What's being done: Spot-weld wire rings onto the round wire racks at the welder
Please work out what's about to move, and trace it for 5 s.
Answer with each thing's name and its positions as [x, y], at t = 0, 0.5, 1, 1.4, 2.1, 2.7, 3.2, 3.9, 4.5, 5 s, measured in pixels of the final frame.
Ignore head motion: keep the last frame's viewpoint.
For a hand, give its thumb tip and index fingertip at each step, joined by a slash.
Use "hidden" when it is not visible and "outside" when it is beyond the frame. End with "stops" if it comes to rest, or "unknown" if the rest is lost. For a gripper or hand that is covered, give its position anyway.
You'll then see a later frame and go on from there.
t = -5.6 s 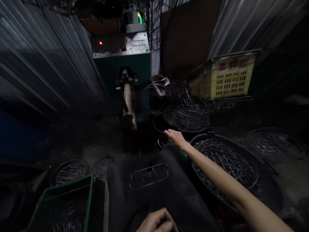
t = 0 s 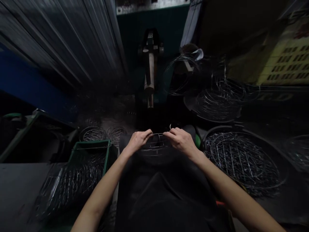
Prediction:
round wire rack: [157, 146] [150, 130] [149, 120] [149, 115] [148, 114] [149, 114] [150, 114] [152, 115] [149, 118] [149, 114]
thin wire ring: [157, 140] [150, 126] [149, 117] [149, 113] [148, 112] [148, 111] [150, 111] [152, 112] [149, 115] [149, 112]
left hand: [152, 135]/[151, 138] [146, 120]/[147, 123] [144, 113]/[145, 116] [144, 109]/[145, 112] [144, 108]/[145, 111] [144, 107]/[145, 110] [144, 106]/[144, 109] [137, 107]/[141, 108] [147, 109]/[149, 111] [148, 108]/[148, 108]
right hand: [169, 135]/[164, 134] [159, 120]/[154, 120] [156, 113]/[153, 111] [155, 108]/[154, 108] [155, 107]/[154, 107] [155, 106]/[153, 105] [155, 106]/[153, 105] [164, 109]/[163, 110] [154, 111]/[153, 111] [153, 110]/[155, 109]

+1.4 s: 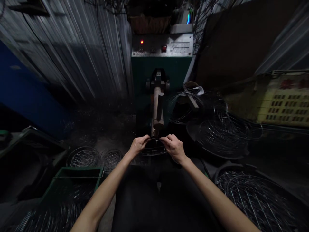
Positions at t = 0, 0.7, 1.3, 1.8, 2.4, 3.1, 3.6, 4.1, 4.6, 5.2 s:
left hand: [149, 140]/[149, 142] [149, 138]/[149, 141] [149, 137]/[149, 140] [149, 136]/[149, 139] [142, 136]/[145, 137] [153, 141]/[154, 142] [154, 139]/[154, 139] [154, 139]/[154, 138] [152, 139]/[152, 138] [152, 136]/[153, 135]
right hand: [162, 141]/[160, 139] [162, 139]/[160, 138] [161, 137]/[159, 136] [162, 138]/[159, 136] [171, 142]/[169, 142] [161, 144]/[159, 143] [160, 142]/[162, 141] [159, 141]/[162, 140] [158, 141]/[160, 141] [160, 137]/[161, 137]

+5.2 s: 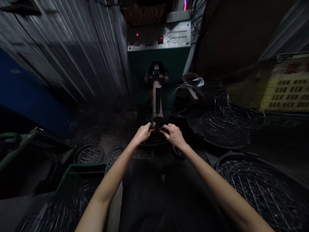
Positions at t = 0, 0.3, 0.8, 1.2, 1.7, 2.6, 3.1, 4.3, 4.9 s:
round wire rack: [155, 139] [154, 138] [158, 139] [156, 144] [154, 145] [154, 141] [157, 139] [158, 148] [160, 147]
thin wire ring: [155, 135] [154, 135] [158, 135] [156, 140] [154, 141] [154, 137] [158, 135] [158, 143] [160, 143]
right hand: [160, 131]/[161, 130] [160, 131]/[161, 131] [176, 133]/[174, 133] [166, 137]/[165, 137] [161, 137]/[159, 137] [160, 131]/[160, 130] [177, 134]/[175, 133] [170, 143]/[171, 142] [173, 145]/[172, 143]

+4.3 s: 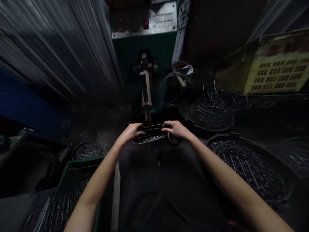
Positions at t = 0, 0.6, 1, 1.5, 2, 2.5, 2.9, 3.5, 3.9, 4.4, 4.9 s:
round wire rack: [150, 136] [152, 134] [151, 134] [149, 150] [145, 150] [154, 139] [148, 132] [147, 128] [147, 127] [147, 127] [148, 130]
thin wire ring: [150, 131] [152, 130] [150, 131] [149, 144] [145, 142] [154, 134] [148, 128] [147, 125] [147, 124] [147, 123] [149, 126]
left hand: [145, 132]/[145, 128] [145, 134]/[146, 130] [142, 133]/[142, 129] [128, 158]/[128, 151] [128, 162]/[128, 155] [146, 139]/[146, 134] [144, 131]/[145, 127] [145, 126]/[145, 123] [145, 123]/[145, 121] [145, 124]/[144, 121] [141, 126]/[139, 124]
right hand: [161, 130]/[162, 129] [164, 131]/[163, 129] [171, 126]/[170, 123] [170, 141]/[168, 140] [161, 142]/[160, 141] [171, 133]/[168, 129] [159, 126]/[156, 126] [158, 122]/[156, 122] [158, 120]/[156, 120] [161, 119]/[158, 118] [165, 122]/[163, 122]

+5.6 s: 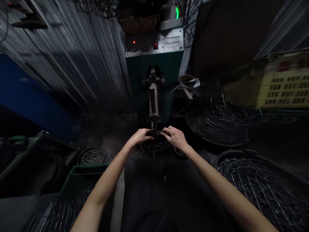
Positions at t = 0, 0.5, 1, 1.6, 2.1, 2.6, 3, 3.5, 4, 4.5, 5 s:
round wire rack: [155, 144] [153, 140] [153, 138] [158, 138] [155, 140] [154, 138] [153, 140] [155, 139] [156, 140] stops
thin wire ring: [155, 140] [153, 137] [153, 135] [158, 133] [155, 137] [154, 135] [154, 135] [155, 135] [156, 137] stops
left hand: [154, 137]/[153, 135] [153, 133]/[152, 134] [151, 132]/[151, 132] [147, 133]/[146, 128] [151, 135]/[152, 131] [152, 133]/[153, 129] [151, 134]/[152, 129] [147, 133]/[147, 129] [151, 136]/[152, 133] [150, 137]/[150, 135] [147, 138]/[147, 136]
right hand: [161, 132]/[162, 133] [160, 131]/[161, 132] [161, 129]/[161, 129] [170, 131]/[169, 132] [160, 133]/[160, 128] [160, 130]/[159, 127] [162, 129]/[160, 126] [173, 133]/[171, 133] [168, 131]/[165, 130] [172, 139]/[169, 137] [172, 136]/[168, 134]

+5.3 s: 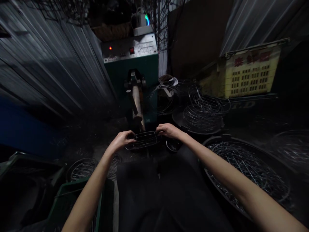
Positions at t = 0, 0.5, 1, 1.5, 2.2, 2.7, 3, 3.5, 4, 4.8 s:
round wire rack: [142, 141] [142, 142] [143, 144] [143, 143] [143, 141] [146, 138] [145, 138] [146, 138] [144, 140] [148, 140]
thin wire ring: [142, 137] [142, 138] [143, 139] [143, 139] [143, 137] [145, 135] [145, 135] [145, 135] [143, 137] [148, 137]
left hand: [136, 140]/[135, 137] [136, 137]/[138, 136] [137, 136]/[138, 136] [136, 134]/[138, 135] [138, 134]/[137, 130] [139, 132]/[137, 127] [139, 132]/[137, 127] [140, 132]/[138, 126] [139, 131]/[137, 124] [133, 128]/[133, 128]

